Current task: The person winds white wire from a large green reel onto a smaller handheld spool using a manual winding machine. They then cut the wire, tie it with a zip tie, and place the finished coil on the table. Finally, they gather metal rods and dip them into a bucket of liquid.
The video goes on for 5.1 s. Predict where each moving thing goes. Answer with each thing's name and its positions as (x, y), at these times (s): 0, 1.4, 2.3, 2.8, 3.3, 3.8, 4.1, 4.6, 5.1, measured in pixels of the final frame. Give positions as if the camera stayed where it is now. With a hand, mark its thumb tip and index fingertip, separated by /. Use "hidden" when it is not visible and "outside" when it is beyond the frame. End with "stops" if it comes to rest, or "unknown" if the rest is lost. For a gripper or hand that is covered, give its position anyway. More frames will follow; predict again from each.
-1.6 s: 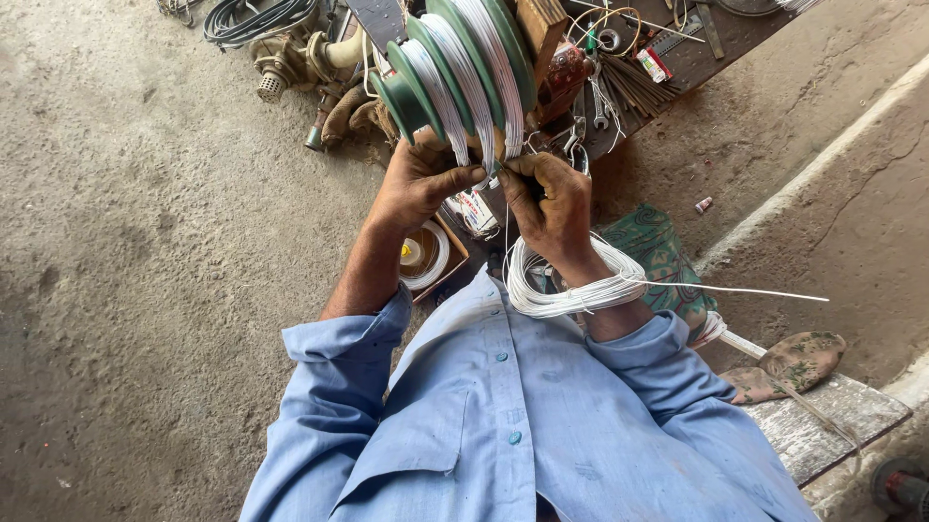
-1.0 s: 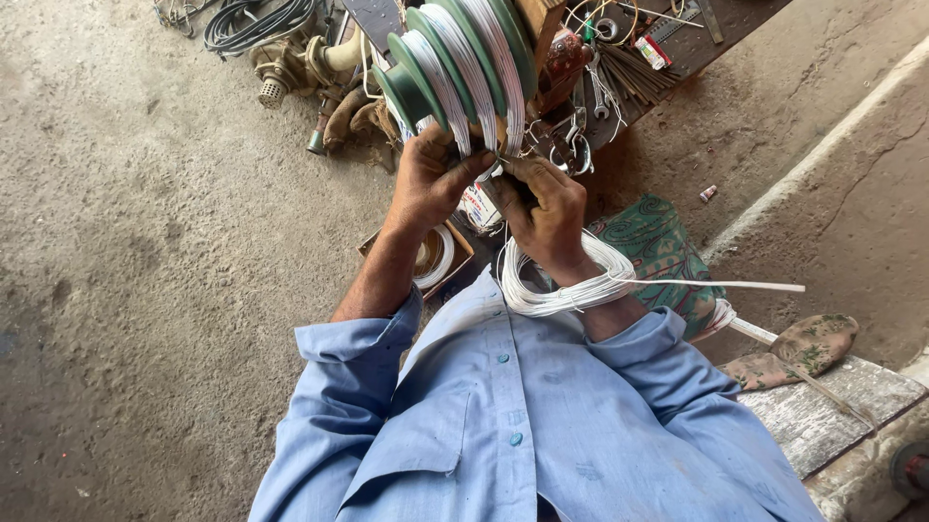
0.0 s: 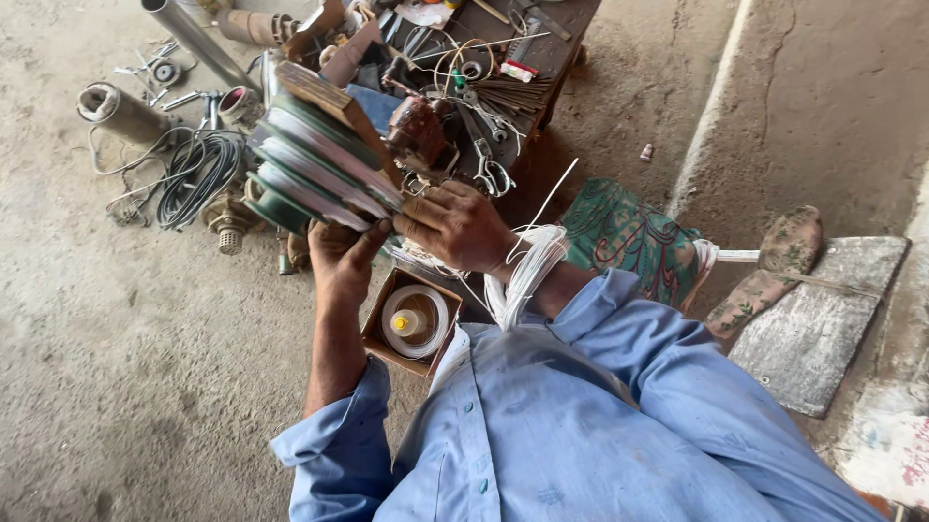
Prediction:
coil of white wire: (525, 276) (501, 314) (500, 310) (526, 295) (545, 265) (499, 237) (477, 238) (445, 228) (378, 258)
left hand: (386, 225)/(376, 206) (386, 220)/(372, 199) (387, 220)/(373, 202) (410, 265)/(388, 256) (554, 301)/(536, 245) (497, 268)/(479, 234) (463, 269)/(446, 245) (395, 264)/(360, 237) (301, 269)/(275, 245)
right hand: (406, 233)/(398, 221) (411, 206)/(411, 220) (403, 210)/(405, 220) (428, 202)/(428, 208) (440, 183)/(443, 187) (487, 277)/(481, 277) (512, 255)/(521, 201) (483, 187)/(492, 181) (432, 248)/(438, 227)

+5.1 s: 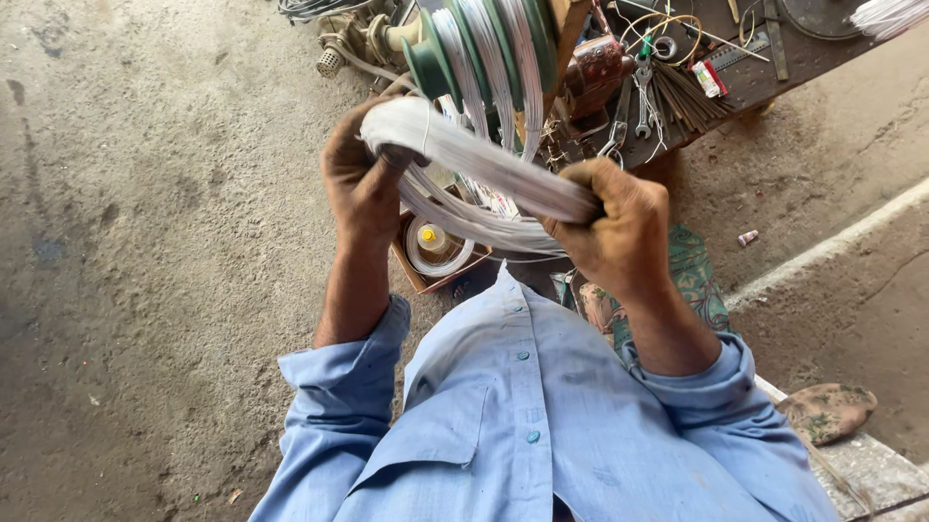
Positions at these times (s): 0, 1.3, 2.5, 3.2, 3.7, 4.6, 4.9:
coil of white wire: (479, 177) (455, 123) (395, 264) (413, 239) (426, 143) (434, 110) (436, 107)
left hand: (404, 138)/(395, 99) (396, 45)/outside (441, 368)/(451, 353) (340, 194)/(399, 192) (388, 52)/(420, 80) (423, 6)/outside (397, 49)/(383, 25)
right hand: (534, 202)/(554, 186) (495, 198)/(511, 183) (349, 274)/(339, 280) (456, 273)/(429, 197) (446, 146)/(450, 117) (454, 122)/(497, 109) (468, 140)/(501, 124)

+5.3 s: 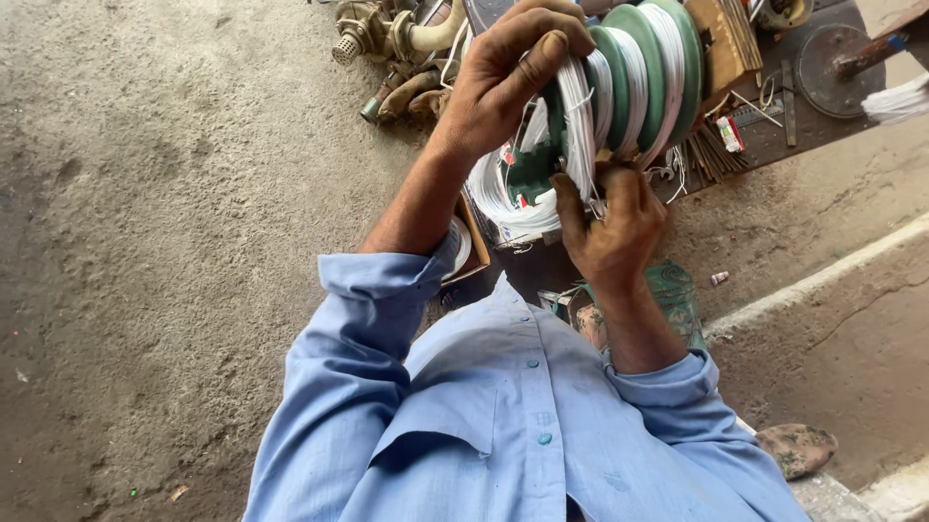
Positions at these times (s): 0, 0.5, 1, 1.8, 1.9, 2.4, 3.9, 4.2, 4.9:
coil of white wire: (537, 152) (524, 139) (557, 208) stops
left hand: (563, 49)/(592, 46) (523, 64)/(548, 18) (345, 163)/(366, 160) (472, 335)/(468, 343) (463, 327)/(456, 334) (467, 315)/(461, 321) (687, 201)/(667, 186) (688, 184)/(681, 158) (677, 163)/(659, 155)
right hand: (555, 176)/(594, 176) (676, 217)/(690, 204) (736, 214)/(716, 218) (650, 227)/(655, 224) (654, 234)/(661, 230) (664, 299)/(669, 299) (709, 172)/(713, 162) (699, 170)/(721, 142) (740, 152)/(732, 124)

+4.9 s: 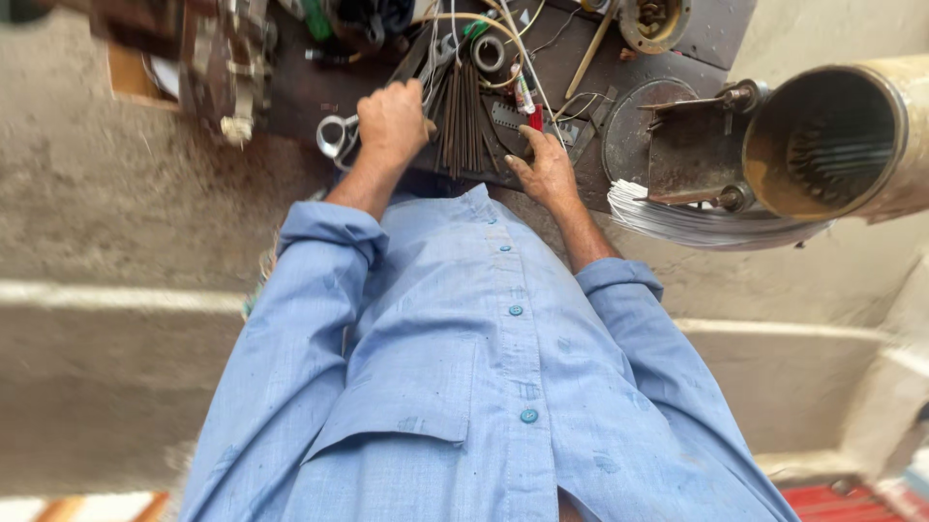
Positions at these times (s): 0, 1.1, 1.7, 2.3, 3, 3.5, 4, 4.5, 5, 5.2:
bundle of thin brown rods: (460, 119) (460, 114) (456, 108) (466, 112) (466, 121) (467, 120) (470, 123) (477, 124) (460, 107) (460, 94)
left hand: (432, 123)/(414, 99) (434, 95)/(428, 93) (427, 150)/(417, 151) (435, 116)/(420, 96) (429, 154)/(441, 155) (458, 149)/(460, 149) (486, 142)/(486, 152) (470, 141)/(472, 141) (487, 114)/(487, 117) (482, 111)/(484, 110)
right hand: (505, 159)/(520, 122) (449, 148)/(501, 120) (446, 157)/(485, 120) (474, 160)/(494, 142) (491, 162)/(498, 146) (491, 156)/(497, 142) (483, 155)/(493, 147) (484, 165)/(492, 154) (458, 181)/(473, 152) (505, 109)/(518, 92)

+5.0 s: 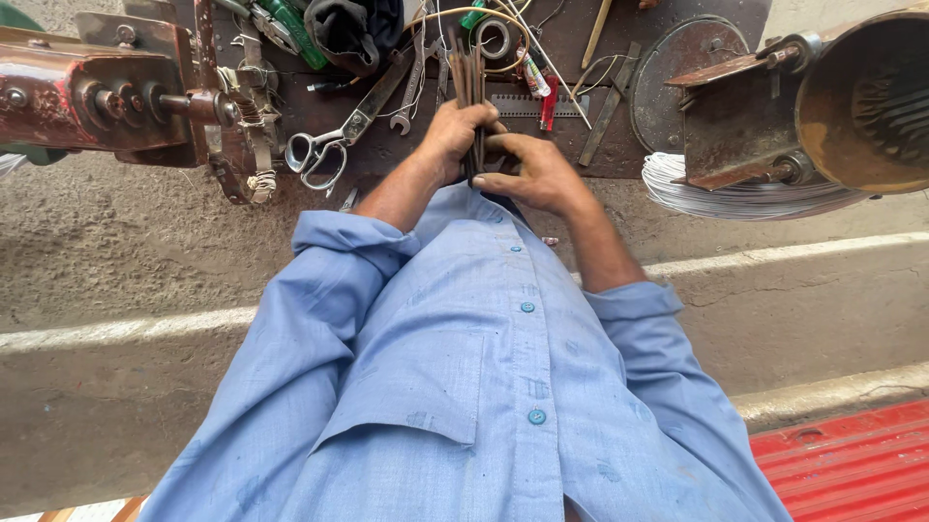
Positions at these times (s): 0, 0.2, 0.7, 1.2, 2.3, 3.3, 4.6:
bundle of thin brown rods: (470, 110) (468, 102) (494, 158) (469, 87) (647, 275) (820, 104) outside
cylindrical metal motor stator: (868, 104) (868, 104) (868, 104) (868, 104) (868, 104) (845, 1) outside
left hand: (499, 108)/(500, 109) (494, 111)/(496, 107) (515, 167)/(517, 160) (488, 57)/(496, 46) (677, 292)/(668, 264) (863, 85)/(820, 73) outside/(909, 232)
right hand: (481, 185)/(491, 150) (517, 109)/(529, 83) (500, 93)/(477, 81) (511, 141)/(493, 144) (770, 312)/(767, 247) outside outside

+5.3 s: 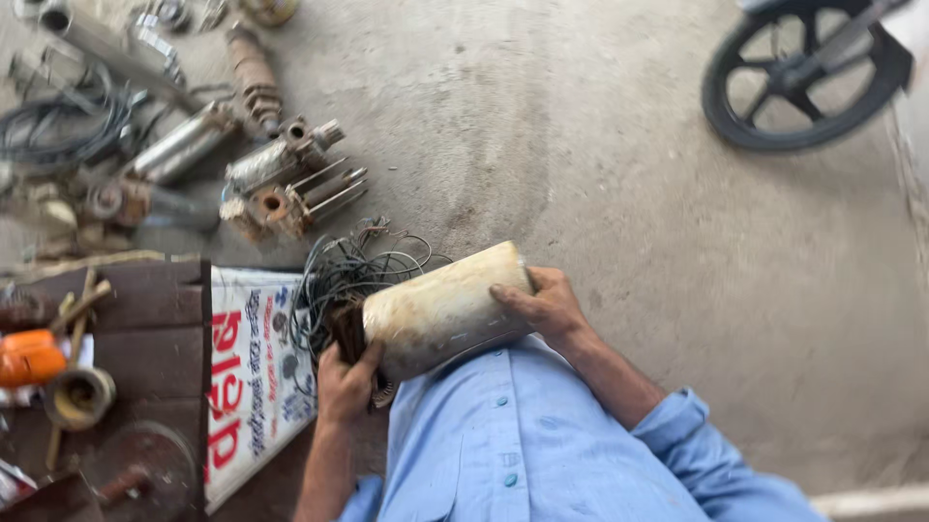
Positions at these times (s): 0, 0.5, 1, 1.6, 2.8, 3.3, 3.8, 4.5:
bundle of thin brown rods: (350, 336) (378, 73) outside outside outside outside outside outside
cylindrical metal motor stator: (447, 310) (456, 37) outside outside outside outside outside outside
left hand: (379, 341)/(382, 334) (401, 76)/(398, 87) outside outside outside outside outside outside
right hand: (498, 290)/(497, 287) (516, 38)/(519, 38) outside outside outside outside outside outside

